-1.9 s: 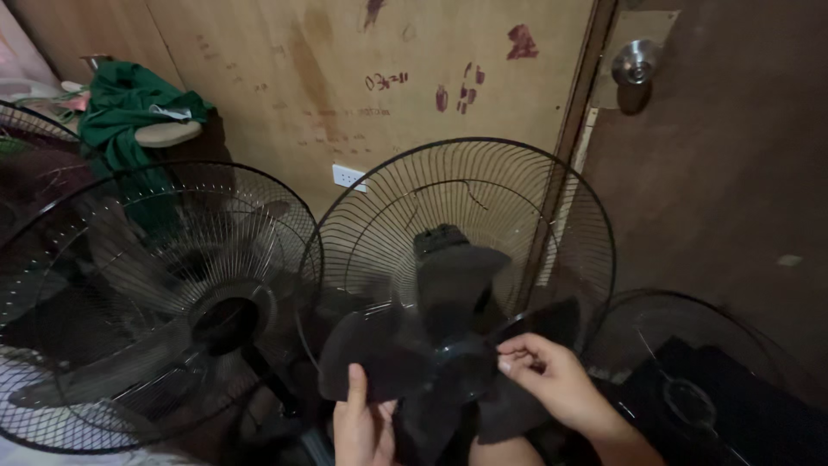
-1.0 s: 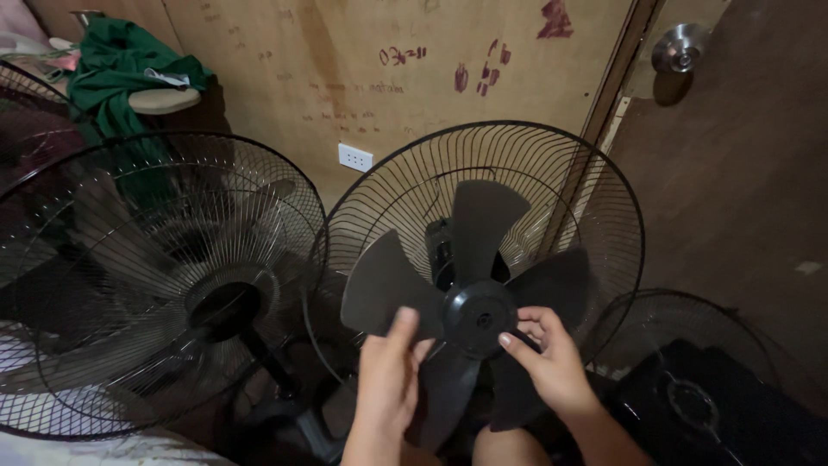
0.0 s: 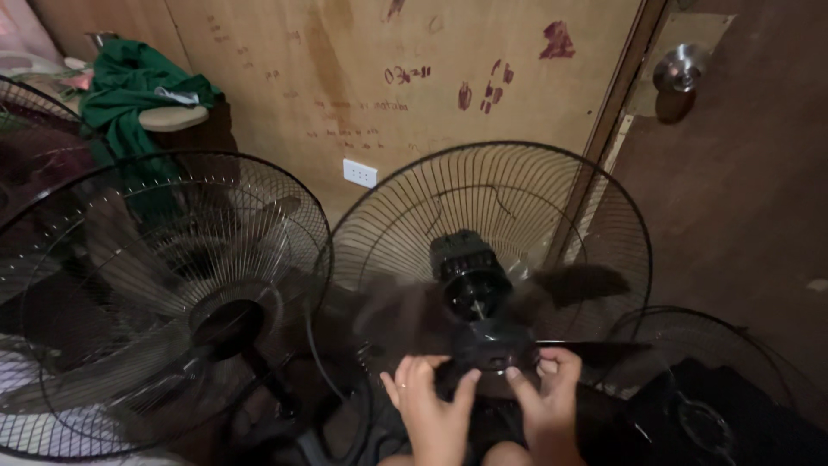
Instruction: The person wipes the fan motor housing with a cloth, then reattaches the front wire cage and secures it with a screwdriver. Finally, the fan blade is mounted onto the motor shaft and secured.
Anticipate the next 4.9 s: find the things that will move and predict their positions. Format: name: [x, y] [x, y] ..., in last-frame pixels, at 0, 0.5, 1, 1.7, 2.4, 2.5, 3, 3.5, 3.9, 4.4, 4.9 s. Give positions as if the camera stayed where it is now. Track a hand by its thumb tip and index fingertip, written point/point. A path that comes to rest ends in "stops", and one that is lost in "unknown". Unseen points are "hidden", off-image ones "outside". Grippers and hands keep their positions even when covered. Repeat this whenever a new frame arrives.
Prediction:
black five-blade fan propeller: [492, 349] [509, 394] [510, 421] [499, 360] [496, 328] [492, 324] [489, 328] [484, 315] [490, 319] [486, 311] [484, 314]
left hand: [477, 377]/[448, 361] [499, 426]/[462, 392] [473, 418]/[427, 379] [482, 372]/[443, 363] [486, 328]/[444, 319] [479, 329]/[441, 318] [478, 330]/[441, 320] [476, 319]/[438, 301] [482, 328]/[444, 311] [480, 321]/[458, 289] [465, 320]/[445, 303]
right hand: [511, 368]/[540, 346] [508, 394]/[532, 366] [520, 393]/[546, 366] [514, 393]/[540, 375] [513, 357]/[534, 341] [508, 356]/[528, 342] [508, 359]/[527, 346] [498, 352]/[524, 341] [508, 345]/[550, 317] [493, 329]/[519, 336] [502, 329]/[521, 317]

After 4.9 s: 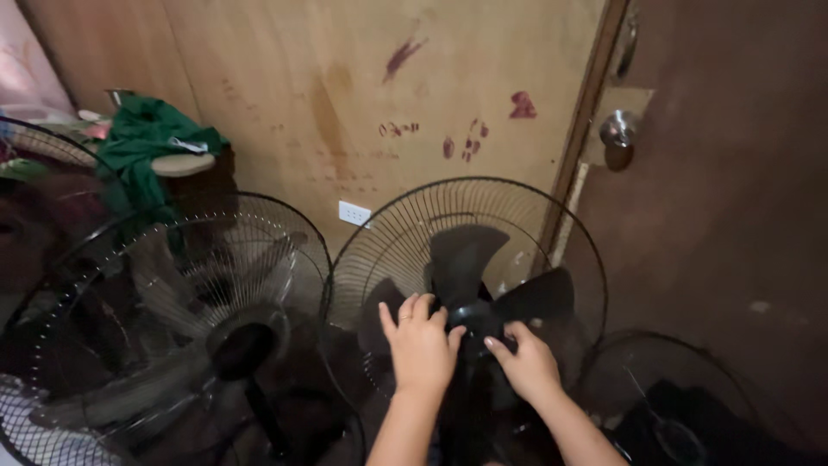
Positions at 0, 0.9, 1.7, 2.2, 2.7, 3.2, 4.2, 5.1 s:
black five-blade fan propeller: [475, 326] [478, 327] [481, 327] [481, 319] [482, 317] [484, 324] [492, 327] [488, 330]
fan head with motor and rear wire cage: [463, 304] [461, 289] [458, 289] [454, 288] [452, 283] [450, 281] [457, 283] [469, 295]
left hand: [459, 327]/[443, 313] [356, 263]/[356, 258] [360, 272]/[357, 270] [372, 293]/[365, 274] [382, 294]/[373, 271] [385, 293]/[375, 269] [380, 299]/[374, 272] [368, 311]/[348, 283]
right hand: [490, 342]/[507, 333] [493, 331]/[503, 319] [499, 335]/[505, 301] [473, 340]/[513, 297] [472, 340]/[505, 290] [487, 334]/[521, 318] [485, 354]/[514, 314] [507, 373]/[527, 334]

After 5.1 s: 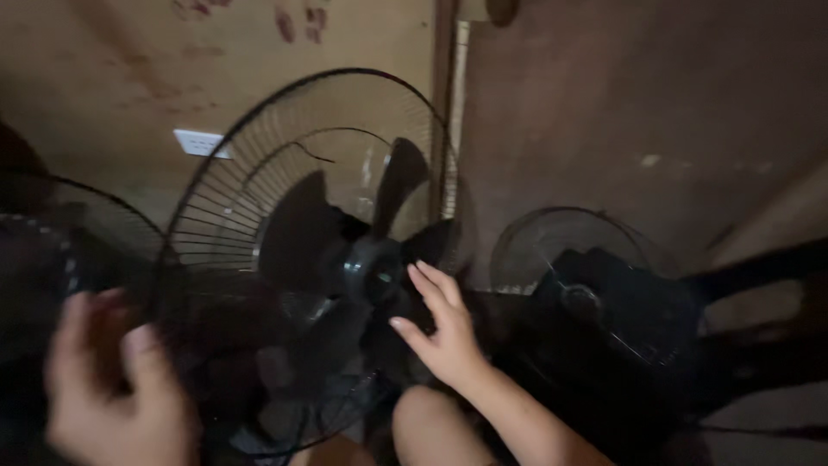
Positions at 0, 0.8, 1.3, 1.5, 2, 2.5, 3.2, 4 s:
black five-blade fan propeller: [373, 272] [370, 269] [373, 270] [384, 265] [377, 262] [375, 255] stops
small black blade locking cap: hidden hidden [506, 293] [438, 281] [397, 271] [393, 258] stops
left hand: [144, 339]/[90, 308] [393, 301]/[380, 273] [353, 316]/[326, 301] [326, 334]/[292, 315] [293, 350]/[290, 343] stops
right hand: [399, 322]/[414, 271] [586, 367]/[593, 349] [498, 310]/[501, 282] [429, 302]/[433, 264] [394, 287]/[394, 256] [389, 264]/[406, 260] [403, 268]/[405, 238] [397, 258]/[403, 253]

